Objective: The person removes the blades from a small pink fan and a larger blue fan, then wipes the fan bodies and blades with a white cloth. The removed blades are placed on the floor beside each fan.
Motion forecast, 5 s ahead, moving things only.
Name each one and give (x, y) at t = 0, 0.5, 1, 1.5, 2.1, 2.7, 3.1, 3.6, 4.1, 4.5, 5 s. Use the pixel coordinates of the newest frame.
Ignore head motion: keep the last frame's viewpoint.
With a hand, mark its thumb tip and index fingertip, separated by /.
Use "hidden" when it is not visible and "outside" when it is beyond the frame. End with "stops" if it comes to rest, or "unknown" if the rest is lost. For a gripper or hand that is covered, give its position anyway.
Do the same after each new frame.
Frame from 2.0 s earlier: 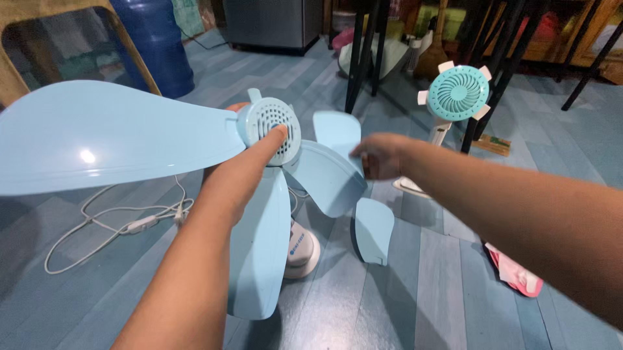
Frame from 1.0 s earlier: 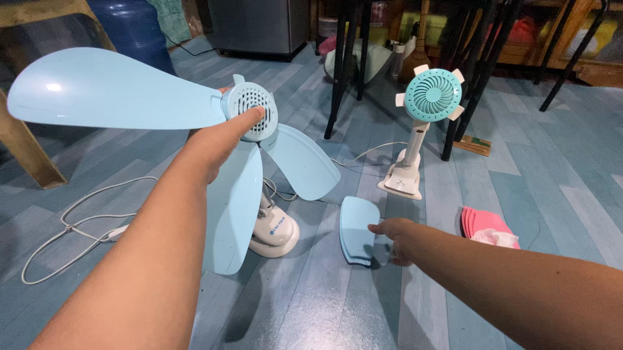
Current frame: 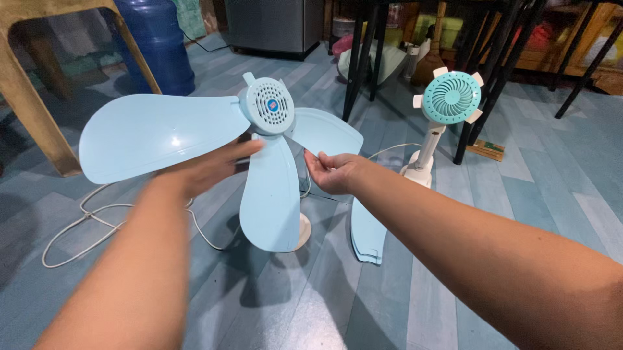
blue fan with white clip base: (271, 113) (271, 110) (281, 113) (286, 120) (280, 117) (291, 120) (277, 119) (279, 117) (279, 114) (286, 116) (297, 119)
light blue fan blade: (327, 132) (315, 121) (313, 101) (305, 54) (287, 53) (349, 140) (377, 217) (369, 218) stops
light blue fan blade: (271, 196) (285, 187) (299, 181) (327, 153) (310, 151) (324, 158) (323, 153) (323, 149) (332, 101) (336, 90) (344, 72)
light blue fan blade: (159, 134) (173, 152) (160, 166) (271, 208) (284, 212) (279, 214) (270, 211) (278, 203) (313, 180) (324, 177) (339, 169)
left hand: (260, 151)/(246, 137) outside/(121, 1) (291, 101)/(247, 67) (299, 103)/(266, 87) (297, 100)/(259, 92) (300, 101)/(271, 89) (284, 102)/(258, 93) (286, 99)/(260, 91) (281, 107)/(251, 92) (298, 102)/(278, 96) (307, 101)/(282, 92)
right hand: (324, 156)/(317, 151) (322, 140)/(317, 138) (335, 106)/(310, 113) (321, 122)/(319, 101) (340, 91)/(333, 97) (374, 132)/(370, 138) (388, 216)/(385, 221) (367, 171)/(365, 186) (334, 116)/(326, 113) (345, 98)/(324, 101) (365, 65)/(332, 105)

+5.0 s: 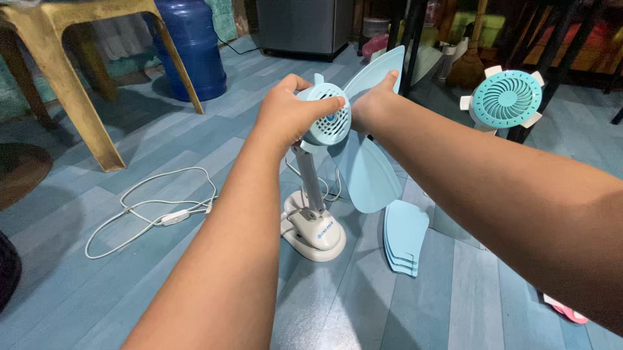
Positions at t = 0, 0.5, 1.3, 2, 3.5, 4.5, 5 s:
blue fan with white clip base: (327, 122) (328, 122) (318, 124) (338, 134) (310, 121) (335, 122) (322, 125)
light blue fan blade: (376, 76) (352, 64) (340, 62) (420, 48) (403, 238) stops
light blue fan blade: (369, 175) (365, 166) (357, 162) (373, 175) (361, 158) (368, 77) (341, 70)
left hand: (340, 105)/(313, 94) (336, 102)/(300, 92) (326, 106)/(289, 96) (346, 109)/(307, 104) (318, 103)/(296, 101) (343, 107)/(300, 94) (326, 110)/(302, 111)
right hand: (397, 69)/(359, 109) (369, 70)/(342, 103) (355, 76)/(338, 96) (362, 72)/(353, 81) (354, 185)/(324, 189) (378, 76)/(343, 111) (379, 77)/(360, 99)

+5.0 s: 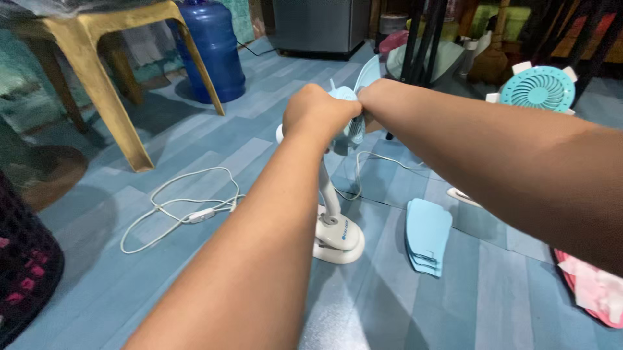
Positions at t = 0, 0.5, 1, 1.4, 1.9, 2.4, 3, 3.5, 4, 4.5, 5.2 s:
blue fan with white clip base: (349, 128) (339, 130) (342, 134) (336, 134) (333, 129) (330, 126) (316, 119) (287, 112) (289, 108) (303, 113) (303, 113)
light blue fan blade: (368, 74) (381, 45) (410, 130) (432, 181) (432, 233) stops
white cloth: (596, 287) (596, 287) (596, 287) (596, 287) (596, 287) (596, 287) (596, 287) (596, 287) (575, 255) (594, 239) (475, 179)
left hand: (354, 114)/(329, 115) (345, 116)/(316, 111) (349, 122)/(321, 116) (348, 123)/(323, 120) (346, 112)/(312, 100) (285, 146)/(260, 125) (332, 181)/(311, 169) (311, 170)/(303, 158) (313, 172)/(292, 160) (352, 196)/(348, 195) (382, 119)/(416, 135)
right hand: (405, 79)/(385, 102) (403, 81)/(394, 89) (418, 140)/(413, 145) (444, 187)/(446, 187) (420, 208)/(431, 187) (338, 178)/(339, 141) (418, 195)/(411, 188) (447, 227)/(454, 221) (582, 263)/(600, 244) (565, 233)/(579, 231) (439, 150)/(416, 143)

